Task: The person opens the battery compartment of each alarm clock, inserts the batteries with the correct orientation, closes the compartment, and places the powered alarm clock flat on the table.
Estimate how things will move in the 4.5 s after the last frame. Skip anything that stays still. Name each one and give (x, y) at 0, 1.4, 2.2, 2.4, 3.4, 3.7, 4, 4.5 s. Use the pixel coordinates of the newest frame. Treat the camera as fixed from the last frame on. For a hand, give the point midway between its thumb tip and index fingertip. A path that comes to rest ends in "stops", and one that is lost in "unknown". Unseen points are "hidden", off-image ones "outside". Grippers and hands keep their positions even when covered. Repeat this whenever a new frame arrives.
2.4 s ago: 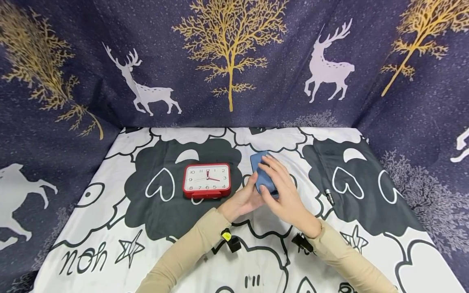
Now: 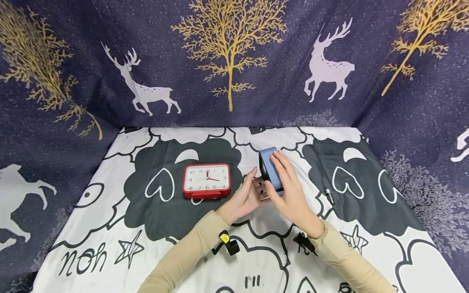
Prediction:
black battery cover: hidden (273, 184) (275, 181) (277, 180) (282, 179) stops
left hand: (263, 172) (263, 175) (257, 177) (257, 177) (255, 176) stops
right hand: (268, 168) (281, 162) (288, 157) (292, 155) (298, 155) stops

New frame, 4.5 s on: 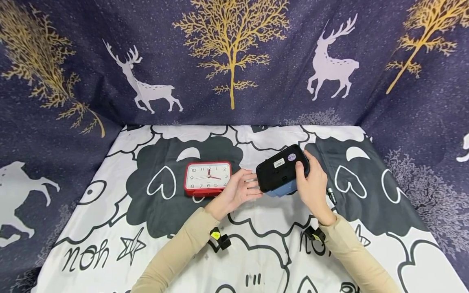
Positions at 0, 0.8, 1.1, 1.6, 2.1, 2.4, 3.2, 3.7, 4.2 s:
blue alarm clock: (282, 171) (281, 172) (280, 173) (278, 174) (278, 176) stops
right hand: (302, 156) (304, 158) (303, 159) (301, 161) (300, 165) (300, 165) (298, 166) stops

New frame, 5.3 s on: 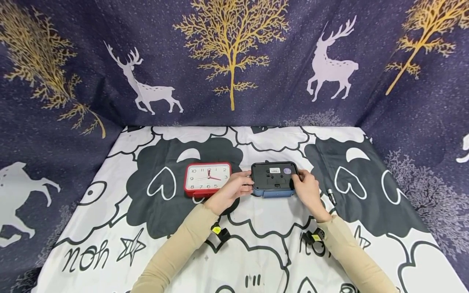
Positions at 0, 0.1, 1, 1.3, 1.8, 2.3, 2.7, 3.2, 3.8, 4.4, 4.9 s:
left hand: (251, 178) (251, 178) (253, 178) (253, 178) (254, 177) (262, 182) stops
right hand: (296, 172) (296, 172) (295, 173) (294, 173) (294, 173) (280, 174) (274, 181) (275, 182) stops

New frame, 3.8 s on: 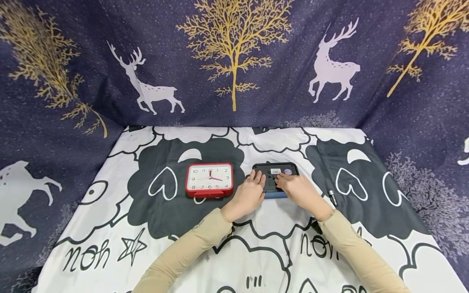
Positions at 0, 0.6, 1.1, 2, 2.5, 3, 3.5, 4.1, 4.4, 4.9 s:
black battery cover: (274, 186) (274, 187) (275, 186) (276, 185) (277, 185) (278, 184) (283, 183) (290, 179) (295, 177) (305, 173)
right hand: (277, 182) (278, 183) (280, 183) (276, 182) (278, 186) (277, 186) (280, 181) (288, 177) (293, 174) (306, 171)

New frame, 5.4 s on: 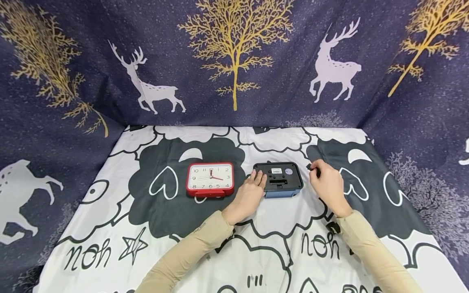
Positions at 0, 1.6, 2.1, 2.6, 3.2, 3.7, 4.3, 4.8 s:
black battery cover: (313, 169) (312, 181) (312, 181) (313, 181) stops
right hand: (314, 168) (314, 182) (313, 182) (313, 181) (322, 179) (328, 178) (331, 192) (333, 194)

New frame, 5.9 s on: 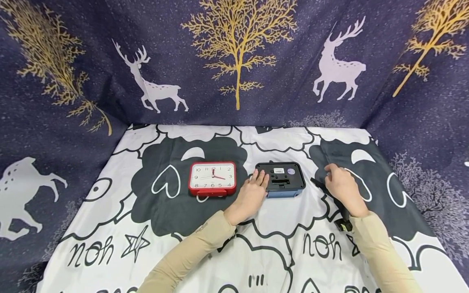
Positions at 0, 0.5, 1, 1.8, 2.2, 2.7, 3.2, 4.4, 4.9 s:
black AA battery: (328, 175) (322, 170) (311, 168) (303, 170) (299, 170) (295, 173) (293, 174) (287, 181) (285, 182)
right hand: (329, 173) (323, 167) (309, 168) (304, 166) (300, 167) (294, 169) (292, 170) (285, 177) (284, 178)

